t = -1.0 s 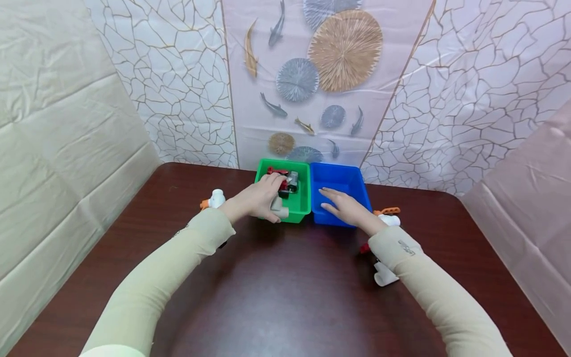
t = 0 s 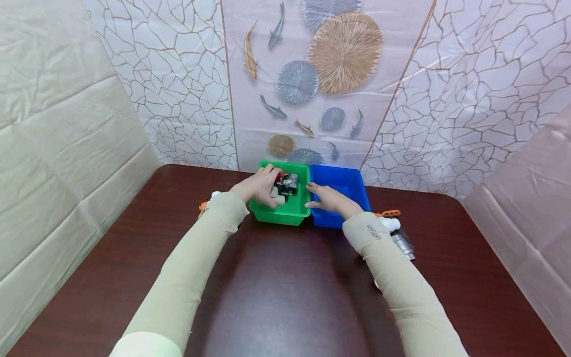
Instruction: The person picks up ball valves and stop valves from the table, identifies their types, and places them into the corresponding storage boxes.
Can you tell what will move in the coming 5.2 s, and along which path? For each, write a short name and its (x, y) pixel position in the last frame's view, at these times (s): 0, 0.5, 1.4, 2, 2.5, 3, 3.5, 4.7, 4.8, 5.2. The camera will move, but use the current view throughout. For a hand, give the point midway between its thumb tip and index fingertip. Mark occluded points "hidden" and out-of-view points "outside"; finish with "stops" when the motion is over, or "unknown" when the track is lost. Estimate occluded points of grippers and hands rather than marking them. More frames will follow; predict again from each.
left hand: (287, 187) (285, 191) (281, 194) (283, 192) (283, 193) (283, 191) (281, 188) (258, 179) (256, 179) (256, 183)

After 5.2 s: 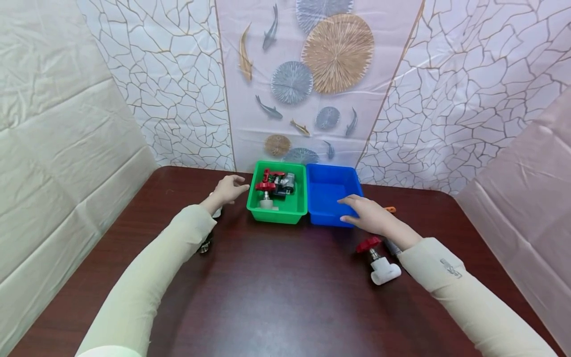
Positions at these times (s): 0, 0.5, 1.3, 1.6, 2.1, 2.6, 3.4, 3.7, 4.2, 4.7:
white stop valve with red handwheel: (379, 263) (379, 263) (379, 263) (376, 261) (375, 260) (370, 254) (330, 230) (312, 220) (296, 200) (289, 190)
left hand: (253, 182) (256, 190) (258, 193) stops
right hand: (344, 209) (360, 222) (369, 244) (371, 254) (372, 256) (367, 248) (328, 227) (308, 216) (295, 199) (288, 189)

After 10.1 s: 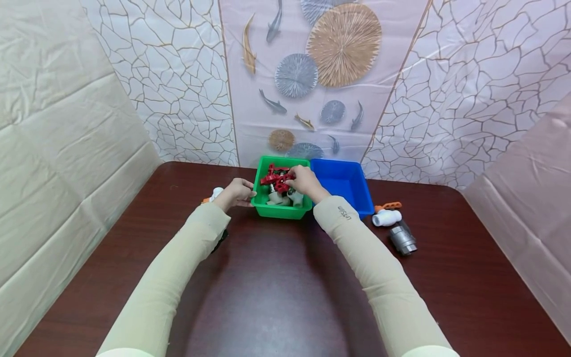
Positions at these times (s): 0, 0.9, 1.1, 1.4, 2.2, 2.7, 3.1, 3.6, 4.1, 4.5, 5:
left hand: (262, 191) (262, 191) (261, 190) (259, 192) (241, 195) (231, 203) (229, 217) (225, 228) (224, 237) stops
right hand: (292, 178) (310, 176) (322, 175) (334, 178) (362, 185) (376, 188) (378, 195) (381, 200) (377, 200) stops

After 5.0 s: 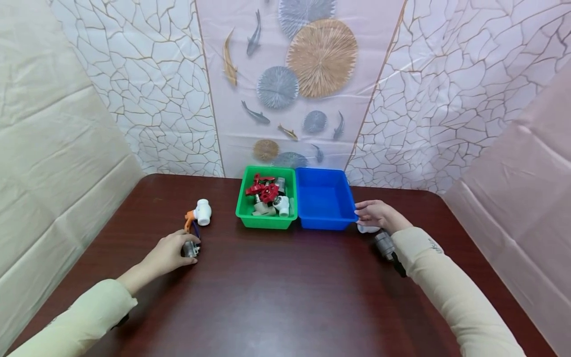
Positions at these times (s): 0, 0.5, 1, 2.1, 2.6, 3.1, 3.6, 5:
metal ball valve with blue lever: (191, 249) (192, 254) (202, 251) (231, 231) (262, 217) (292, 203) (310, 189) (313, 191)
left hand: (206, 250) (206, 257) (215, 254) (242, 236) (274, 224) (307, 208) (322, 193) (320, 200)

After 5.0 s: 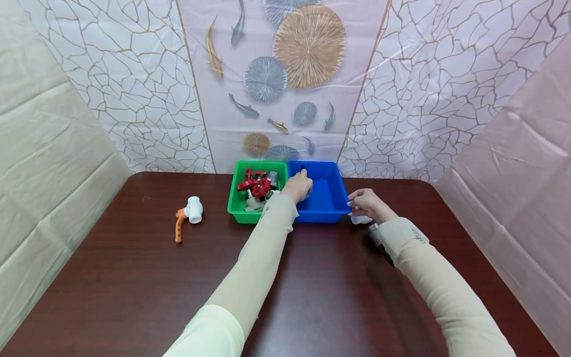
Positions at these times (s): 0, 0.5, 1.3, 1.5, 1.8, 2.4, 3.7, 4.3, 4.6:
left hand: (313, 194) (311, 193) (311, 196) (311, 199) (317, 197) (321, 189) (294, 216) unknown
right hand: (352, 203) (352, 202) (352, 202) (352, 202) (352, 202) (352, 201) (371, 208) (382, 222) (381, 226)

